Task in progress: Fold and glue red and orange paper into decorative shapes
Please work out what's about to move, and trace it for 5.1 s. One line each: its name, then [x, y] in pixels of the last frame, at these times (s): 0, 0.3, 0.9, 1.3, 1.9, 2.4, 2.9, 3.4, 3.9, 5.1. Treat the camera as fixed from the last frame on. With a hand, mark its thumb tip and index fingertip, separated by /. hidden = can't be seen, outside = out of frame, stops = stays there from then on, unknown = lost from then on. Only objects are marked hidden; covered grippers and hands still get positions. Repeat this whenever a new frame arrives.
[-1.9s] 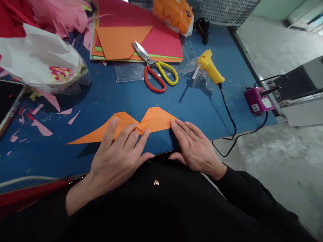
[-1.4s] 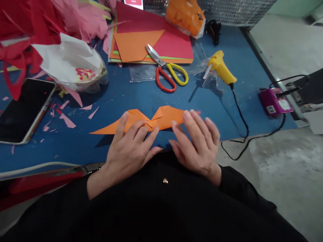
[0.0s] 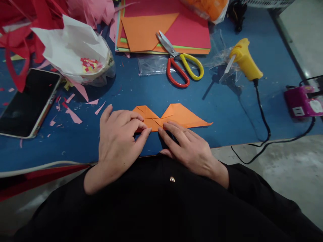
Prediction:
left hand: [147, 125]/[145, 132] [148, 126]/[144, 132] [146, 124]/[143, 133] [137, 125]/[133, 133] [137, 126]/[132, 133] [127, 128]/[123, 132] [121, 129]/[114, 135] [112, 130]/[106, 135] [112, 144]/[117, 132] [154, 157]/[152, 134]
right hand: [159, 151]/[159, 130] [156, 154]/[157, 130] [152, 156]/[151, 129] [153, 153]/[150, 130] [146, 155]/[144, 131] [144, 153]/[141, 132] [140, 156]/[137, 134] [135, 154]/[126, 134] [125, 163]/[124, 135] [175, 153]/[178, 128]

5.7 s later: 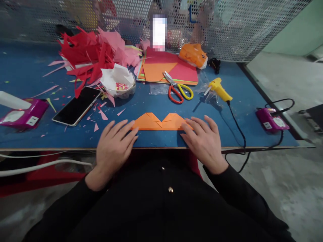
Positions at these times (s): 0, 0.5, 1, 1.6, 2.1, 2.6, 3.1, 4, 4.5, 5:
left hand: [136, 137]/[140, 129] [154, 129]/[154, 129] [153, 131]/[156, 131] [155, 127]/[154, 130] [156, 126]/[153, 130] [155, 125]/[154, 130] [162, 137]/[163, 131] [163, 139]/[163, 129] [163, 139]/[163, 130] [161, 140]/[167, 129]
right hand: [184, 133]/[180, 126] [172, 128]/[167, 130] [168, 128]/[163, 130] [165, 128]/[164, 130] [166, 127]/[166, 130] [166, 127]/[167, 129] [166, 126]/[166, 129] [173, 128]/[175, 130] [183, 127]/[184, 129] [189, 127]/[190, 129]

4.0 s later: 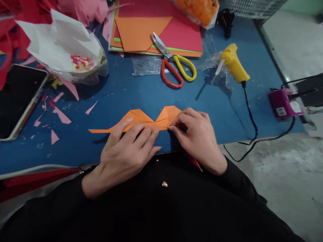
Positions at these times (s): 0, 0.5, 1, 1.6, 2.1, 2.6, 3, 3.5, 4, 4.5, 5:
left hand: [158, 144]/[157, 130] [158, 144]/[158, 130] [155, 145]/[163, 130] [152, 143]/[163, 126] [155, 143]/[161, 130] [155, 143]/[160, 130] [153, 143]/[156, 130] [142, 127]/[139, 133] [142, 126]/[136, 134] [125, 127]/[119, 135] [102, 129]/[98, 138]
right hand: [171, 125]/[173, 129] [183, 123]/[185, 127] [190, 122]/[193, 125] [199, 120]/[201, 123] [163, 156]/[163, 129] [194, 141]/[209, 114] [154, 147]/[153, 122] [151, 155]/[150, 130] [151, 152]/[147, 130] [151, 150]/[148, 129] [151, 150]/[146, 131]

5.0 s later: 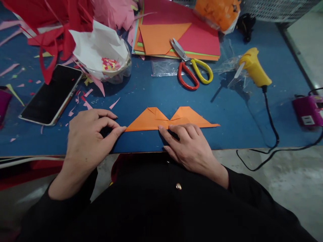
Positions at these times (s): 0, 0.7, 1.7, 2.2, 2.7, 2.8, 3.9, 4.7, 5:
left hand: [123, 122]/[118, 130] [164, 146]/[160, 127] [154, 133]/[158, 129] [160, 129]/[161, 129] [162, 127]/[161, 128] [162, 127]/[161, 128] [162, 121]/[159, 124] [177, 141]/[173, 122] [179, 144]/[175, 124]
right hand: [164, 146]/[161, 127] [165, 145]/[161, 127] [182, 134]/[179, 128] [183, 127]/[177, 129] [178, 122]/[175, 129] [178, 122]/[176, 128] [175, 119]/[178, 124] [184, 120]/[187, 125] [190, 120]/[192, 125]

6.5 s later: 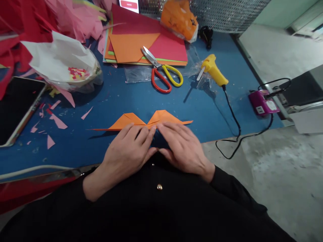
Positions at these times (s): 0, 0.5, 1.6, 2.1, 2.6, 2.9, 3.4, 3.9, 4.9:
folded orange paper shape: [147, 125] [147, 125] [147, 126] [147, 126] [145, 126] [145, 126] [144, 127] [145, 127] [132, 116]
yellow hot glue gun: [215, 70] [215, 70] [215, 70] [215, 70] [215, 70] [215, 70] [215, 70] [215, 70] [203, 69]
left hand: [158, 146]/[154, 128] [155, 146]/[151, 129] [130, 126]/[125, 134] [111, 127]/[106, 136] [129, 148]/[130, 134] [139, 154]/[132, 133] [97, 148]/[98, 134] [130, 134]/[132, 134] [111, 123]/[125, 123]
right hand: [162, 148]/[157, 130] [181, 147]/[193, 118] [139, 158]/[141, 130] [138, 156]/[137, 131] [138, 154]/[137, 131] [140, 153]/[137, 131] [142, 148]/[140, 129] [154, 130]/[152, 131] [206, 79]/[205, 74]

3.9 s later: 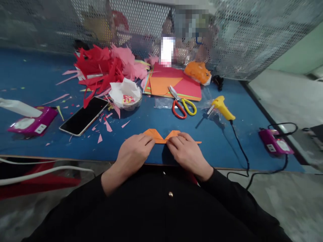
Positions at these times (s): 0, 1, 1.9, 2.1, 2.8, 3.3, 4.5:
folded orange paper shape: [164, 141] [156, 130] [160, 129] stops
yellow hot glue gun: [224, 108] [215, 104] [230, 107] [190, 129] [189, 141] [186, 142] [186, 143]
left hand: [152, 144]/[153, 145] [142, 133]/[150, 135] [152, 132]/[154, 133] [152, 135]/[155, 133] [150, 139]/[157, 135] [150, 139]/[159, 136] [149, 138]/[156, 134]
right hand: [170, 145]/[168, 145] [217, 112]/[216, 108] [218, 114]/[215, 108] [183, 135]/[184, 135] [179, 144]/[184, 145] [176, 143]/[184, 146] [175, 143]/[186, 148]

